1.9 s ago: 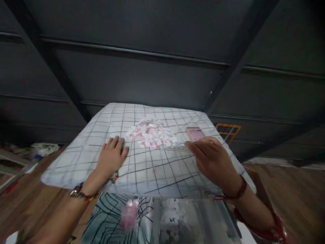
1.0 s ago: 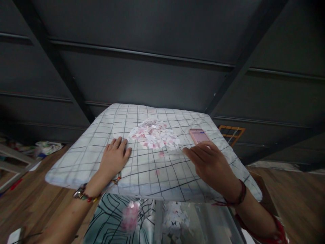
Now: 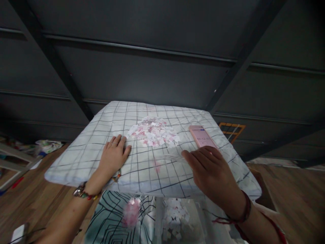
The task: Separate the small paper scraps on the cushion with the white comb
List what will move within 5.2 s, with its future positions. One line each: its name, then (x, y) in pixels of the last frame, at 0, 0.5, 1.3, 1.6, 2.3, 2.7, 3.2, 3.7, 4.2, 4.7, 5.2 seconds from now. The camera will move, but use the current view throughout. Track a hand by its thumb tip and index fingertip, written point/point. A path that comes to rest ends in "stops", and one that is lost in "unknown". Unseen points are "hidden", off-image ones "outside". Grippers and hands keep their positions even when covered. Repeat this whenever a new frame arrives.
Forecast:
white comb: (174, 157) (181, 141) (172, 143) (174, 144) (168, 143) (175, 149) (160, 142) (160, 149) (167, 158) (175, 160) (136, 178)
small clump of pink paper scraps: (157, 166) (157, 166) (157, 166) (157, 166) (157, 166) (157, 166) (157, 166) (157, 166) (157, 166) (157, 166) (135, 187)
right hand: (194, 159)/(181, 155) (200, 144)/(189, 138) (192, 145)/(182, 146) (195, 146)/(181, 143) (185, 142)/(176, 142) (196, 151)/(181, 148) (176, 140)/(169, 141) (177, 148)/(167, 149) (187, 156)/(175, 156) (194, 168)/(183, 161) (157, 187)/(145, 180)

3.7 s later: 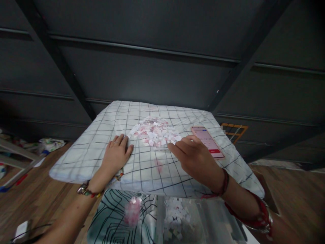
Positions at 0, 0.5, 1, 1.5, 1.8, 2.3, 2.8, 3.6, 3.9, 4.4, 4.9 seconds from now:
white comb: (162, 148) (169, 157) (177, 159) (139, 177) (120, 190) (169, 148) (177, 128) (167, 122) (174, 125) (177, 125) (182, 122)
small clump of pink paper scraps: (159, 166) (159, 166) (159, 166) (138, 185) (114, 218) hidden hidden hidden hidden hidden hidden
left hand: (131, 145)/(127, 137) (131, 145)/(127, 138) (128, 143)/(126, 137) (121, 153)/(119, 143) (121, 153)/(118, 143) (121, 152)/(119, 143) (119, 151)/(117, 142) (130, 124)/(127, 121) (134, 121)/(135, 119) (140, 122)/(143, 126) (141, 123)/(143, 127)
right hand: (179, 148)/(169, 149) (189, 155)/(177, 156) (197, 167)/(185, 161) (160, 185)/(148, 179) (144, 196)/(133, 187) (188, 149)/(178, 145) (195, 127)/(185, 126) (183, 119)/(173, 120) (190, 122)/(179, 123) (192, 122)/(184, 125) (197, 119)/(186, 120)

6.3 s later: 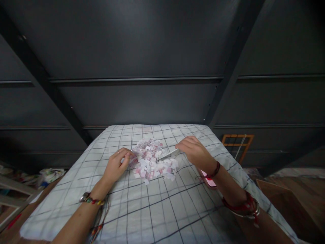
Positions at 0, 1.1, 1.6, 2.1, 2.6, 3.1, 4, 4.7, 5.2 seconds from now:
white comb: (169, 156) (184, 148) (180, 149) (179, 151) (176, 167) (166, 174) (167, 176) (165, 180) (163, 184)
small clump of white paper scraps: hidden hidden hidden hidden hidden hidden (157, 184) (153, 191) (153, 192)
left hand: (130, 153)/(133, 157) (131, 154)/(135, 158) (155, 182)/(161, 173) (145, 164)/(150, 162) (141, 162)/(146, 162) stops
right hand: (184, 147)/(176, 152) (198, 143)/(189, 143) (197, 146)/(187, 144) (198, 146)/(186, 145) (194, 157)/(181, 161) (184, 167)/(174, 170) (187, 167)/(175, 172) (184, 169)/(174, 175) (182, 171)/(172, 177)

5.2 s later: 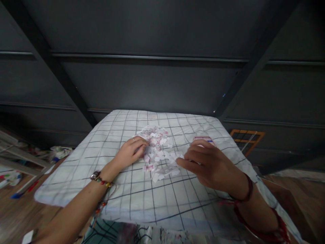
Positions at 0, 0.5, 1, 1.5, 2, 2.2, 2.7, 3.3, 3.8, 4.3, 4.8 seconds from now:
white comb: (169, 170) (174, 171) (176, 165) (173, 173) (168, 180) (169, 182) (170, 173) (173, 172) (174, 178) (171, 179) (158, 185)
small clump of white paper scraps: (157, 177) (156, 181) (155, 182) (156, 182) (154, 190) (154, 192) (152, 198) stops
right hand: (190, 160)/(179, 164) (201, 160)/(184, 165) (201, 156)/(185, 159) (199, 163)/(183, 167) (187, 170)/(179, 173) (187, 171)/(178, 176) (193, 162)/(180, 167) (198, 164)/(182, 168) (197, 167)/(183, 171) (195, 169)/(180, 172) (179, 177)/(170, 179)

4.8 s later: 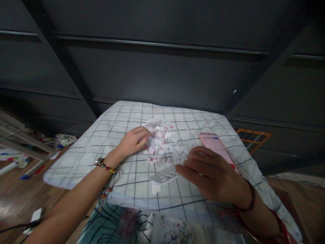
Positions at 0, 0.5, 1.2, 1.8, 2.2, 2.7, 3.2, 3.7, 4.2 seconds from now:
white comb: (165, 176) (173, 177) (175, 173) (178, 173) (181, 163) (176, 164) (171, 170) (163, 188) (194, 175)
small clump of white paper scraps: (155, 188) (155, 188) (155, 188) (155, 188) (155, 188) (155, 188) (155, 188) (156, 196) (160, 200)
left hand: (148, 136)/(151, 139) (148, 136)/(151, 139) (149, 137)/(152, 139) (148, 138)/(152, 140) (148, 138)/(152, 140) (148, 138)/(151, 140) (148, 138)/(151, 140) (148, 138)/(151, 140) (151, 142)/(154, 143)
right hand: (186, 170)/(177, 171) (201, 170)/(186, 173) (203, 169)/(189, 171) (206, 169)/(191, 170) (209, 162)/(194, 161) (203, 160)/(189, 160) (198, 167)/(185, 167) (184, 182)/(179, 185) (221, 172)/(203, 173)

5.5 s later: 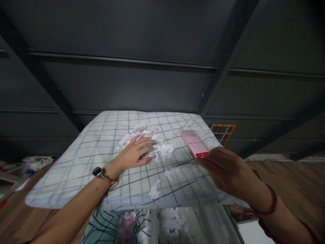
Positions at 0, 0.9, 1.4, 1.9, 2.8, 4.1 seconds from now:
white comb: (186, 164) (157, 185) (186, 199) (185, 165) (182, 161) (157, 157)
small clump of white paper scraps: (154, 191) (155, 194) (171, 217) hidden hidden hidden
left hand: (150, 158)/(155, 151) (138, 141)/(142, 140) (138, 140)/(142, 140) (137, 141)/(141, 141) stops
right hand: (209, 163)/(196, 162) (169, 172)/(168, 175) (200, 183)/(196, 191) (204, 161)/(193, 163) (207, 157)/(194, 156) (177, 156)/(167, 156)

